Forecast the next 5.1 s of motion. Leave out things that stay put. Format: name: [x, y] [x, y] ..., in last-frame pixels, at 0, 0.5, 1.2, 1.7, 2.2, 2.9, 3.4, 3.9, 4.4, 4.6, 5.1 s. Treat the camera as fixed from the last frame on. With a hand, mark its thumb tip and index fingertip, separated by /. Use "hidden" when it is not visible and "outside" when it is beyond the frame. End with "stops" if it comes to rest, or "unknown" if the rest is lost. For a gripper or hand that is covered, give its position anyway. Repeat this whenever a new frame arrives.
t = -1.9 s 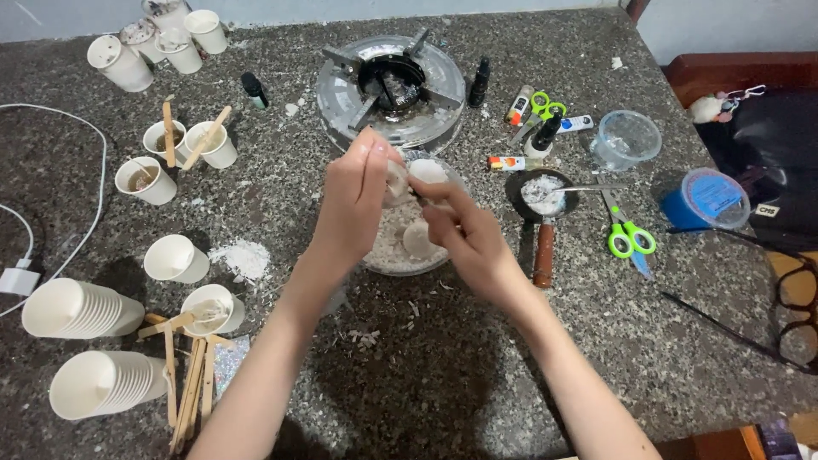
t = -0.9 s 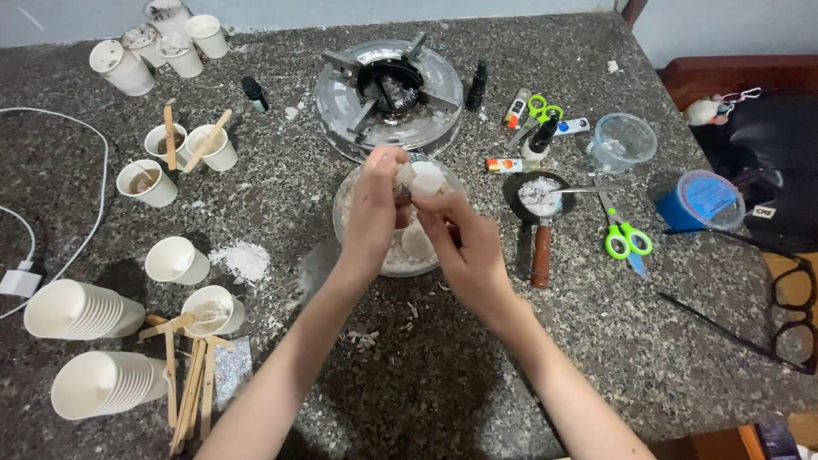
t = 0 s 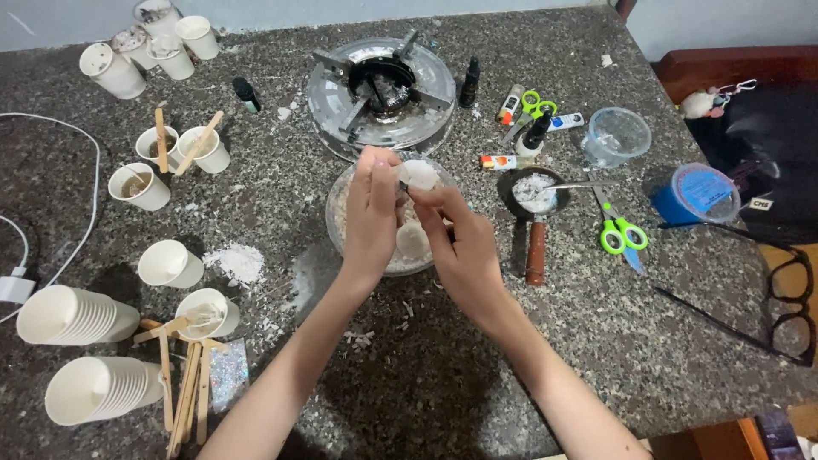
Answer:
left hand: [381, 156]/[407, 175] [376, 156]/[398, 177] [380, 158]/[400, 176] [382, 158]/[400, 171] [382, 160]/[402, 178] [381, 161]/[402, 192] [377, 164]/[397, 187] [379, 159]/[393, 182] [376, 156]/[389, 177] stops
right hand: [424, 204]/[407, 194] [431, 195]/[423, 185] [425, 204]/[412, 196] [431, 199]/[420, 191] [438, 198]/[423, 189] [422, 208]/[421, 170] [429, 203]/[411, 172] stops

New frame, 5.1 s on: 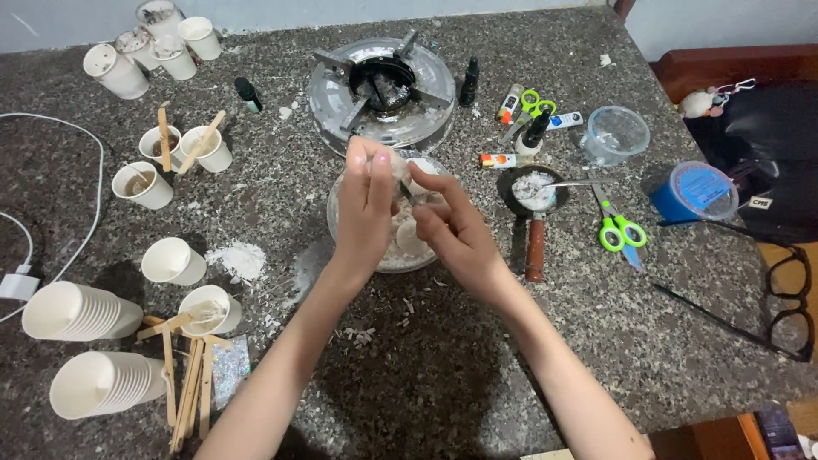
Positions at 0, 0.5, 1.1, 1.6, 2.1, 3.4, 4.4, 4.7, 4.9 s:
white wax candle figure: [397, 170] [396, 172] [394, 175] [391, 175] [390, 174] [391, 177] [372, 167] [369, 172] [357, 167]
thin metal carving blade: [408, 193] [410, 200] [413, 191] [406, 192] [400, 204] [413, 195] [410, 192] [417, 189] [415, 178]
left hand: [383, 157]/[390, 173] [377, 159]/[389, 183] [373, 154]/[389, 182] [374, 156]/[393, 175] [371, 155]/[388, 155] [361, 144]/[395, 173] [391, 150]/[389, 155] [399, 177]/[361, 148] [376, 169]/[367, 148]
right hand: [425, 208]/[408, 167] [424, 209]/[408, 172] [432, 200]/[411, 181] [426, 208]/[405, 181] [419, 217]/[403, 182] [428, 203]/[409, 180] [426, 195]/[398, 167] [425, 193]/[403, 168] [426, 186]/[405, 167]

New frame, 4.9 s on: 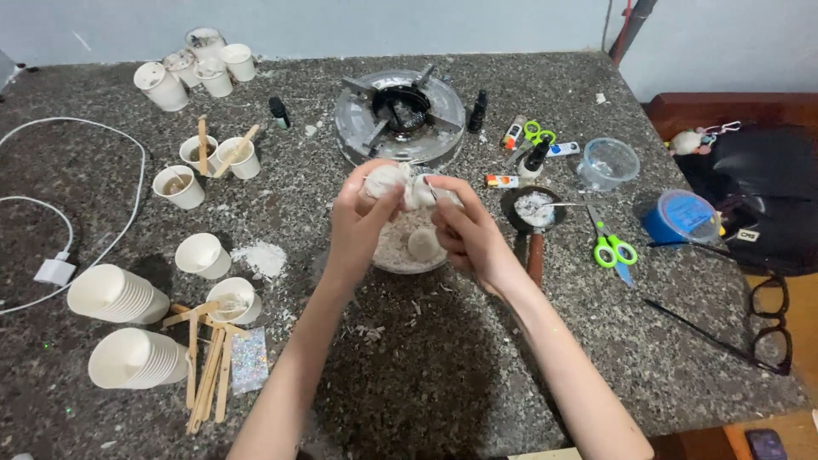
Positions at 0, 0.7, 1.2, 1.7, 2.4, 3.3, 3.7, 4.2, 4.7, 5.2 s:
white wax candle figure: [385, 183] [383, 210] [381, 217] [377, 215] [380, 212] [379, 213] [379, 213] [381, 215] [377, 214] [374, 213]
thin metal carving blade: [435, 195] [396, 223] [398, 223] [394, 229] [394, 233] [400, 226] [400, 240] [407, 229] [393, 241] [393, 238]
left hand: [401, 185]/[394, 167] [364, 187]/[391, 192] [357, 193]/[389, 201] [353, 194]/[386, 204] [357, 195]/[377, 192] [356, 196]/[360, 190] [355, 192]/[388, 215] [357, 193]/[386, 219] [354, 195]/[383, 209] [348, 196]/[378, 208]
right hand: [444, 203]/[426, 185] [407, 232]/[396, 197] [404, 234]/[388, 206] [404, 234]/[386, 207] [401, 236]/[387, 204] [404, 236]/[387, 206] [415, 237]/[395, 210] [409, 231]/[388, 209] [407, 245]/[391, 215] [409, 239]/[391, 216]

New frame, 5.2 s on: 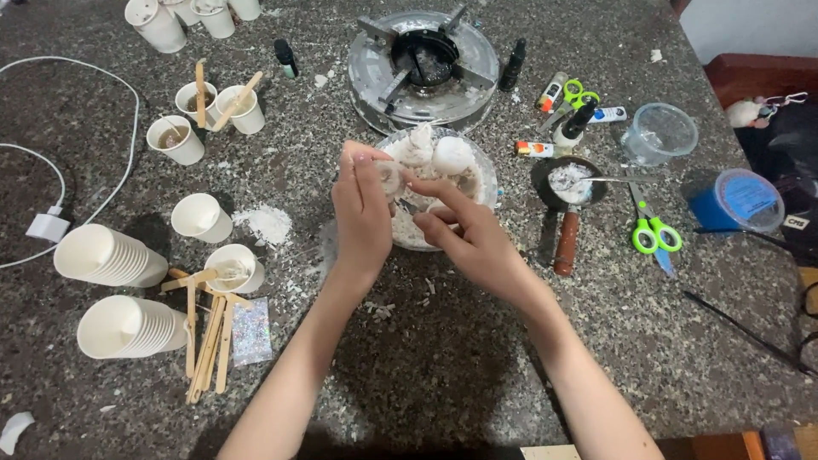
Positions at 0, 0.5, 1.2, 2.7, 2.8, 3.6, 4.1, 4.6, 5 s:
white wax candle figure: [387, 176] [390, 174] [403, 183] [397, 178] stops
thin metal carving blade: [408, 206] [416, 193] [424, 189] [406, 206] [406, 206] [406, 201] [418, 189] [436, 202] [415, 201]
left hand: [358, 155]/[392, 170] [365, 153]/[394, 172] [377, 165]/[404, 185] [368, 169]/[395, 182] [367, 168]/[396, 182] [362, 163]/[393, 169] [370, 163]/[399, 171] [370, 158]/[401, 170] [363, 154]/[401, 166]
right hand: [426, 208]/[406, 180] [429, 202]/[406, 172] [434, 196]/[409, 163] [422, 218]/[406, 170] [425, 215]/[406, 170] [422, 211]/[405, 171] [433, 204]/[411, 185] [445, 192]/[425, 172] [426, 211]/[414, 190]

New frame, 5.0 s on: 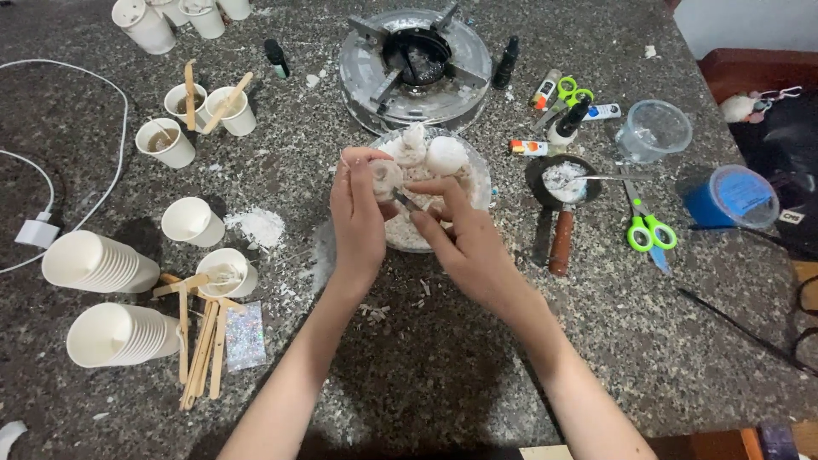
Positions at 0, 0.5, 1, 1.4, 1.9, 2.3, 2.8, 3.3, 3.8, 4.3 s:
white wax candle figure: [386, 179] [383, 185] [389, 189] [387, 190] [382, 188] [385, 190] [389, 194] [388, 193] [390, 194] [389, 157]
thin metal carving blade: [406, 202] [398, 213] [415, 198] [412, 200] [401, 212] [418, 203] [416, 201] [415, 202] [416, 203] [421, 164]
left hand: [353, 156]/[392, 167] [351, 161]/[392, 174] [354, 164]/[398, 178] [353, 164]/[396, 176] [348, 164]/[388, 176] [352, 164]/[393, 178] [355, 164]/[396, 178] [356, 163]/[397, 178] [358, 165]/[397, 181] [354, 122]/[388, 144]
right hand: [418, 212]/[406, 191] [409, 214]/[389, 166] [427, 213]/[400, 184] [425, 216]/[399, 185] [414, 218]/[387, 179] [420, 216]/[393, 185] [430, 210]/[403, 186] [424, 210]/[396, 185] [427, 206]/[399, 186] [432, 175]/[417, 158]

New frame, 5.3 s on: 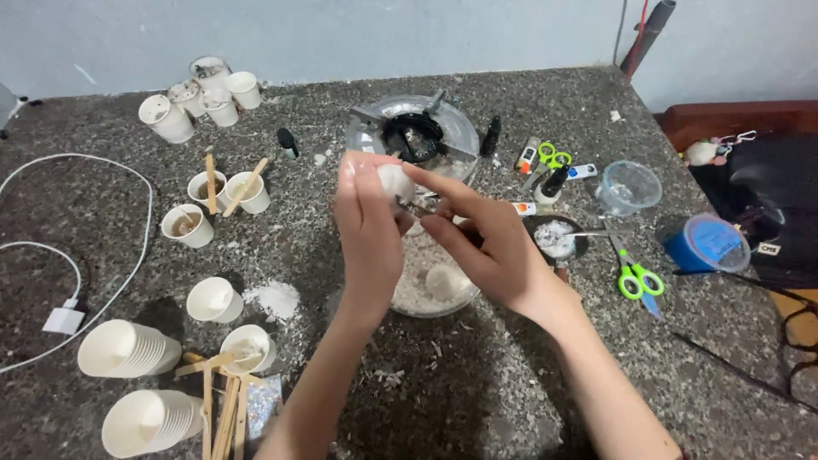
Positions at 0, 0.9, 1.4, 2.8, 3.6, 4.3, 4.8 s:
thin metal carving blade: [413, 208] [424, 214] [412, 207] [395, 216] [397, 203] [423, 190] [424, 184]
left hand: [364, 159]/[396, 178] [369, 157]/[403, 181] [369, 161]/[373, 148] [356, 159]/[387, 173] [362, 166]/[364, 160] [368, 156]/[391, 161] [363, 140]/[391, 164]
right hand: [430, 220]/[407, 171] [436, 223]/[410, 184] [432, 221]/[405, 186] [415, 229]/[394, 184] [414, 219]/[395, 179] [434, 202]/[408, 170] [448, 201]/[421, 177]

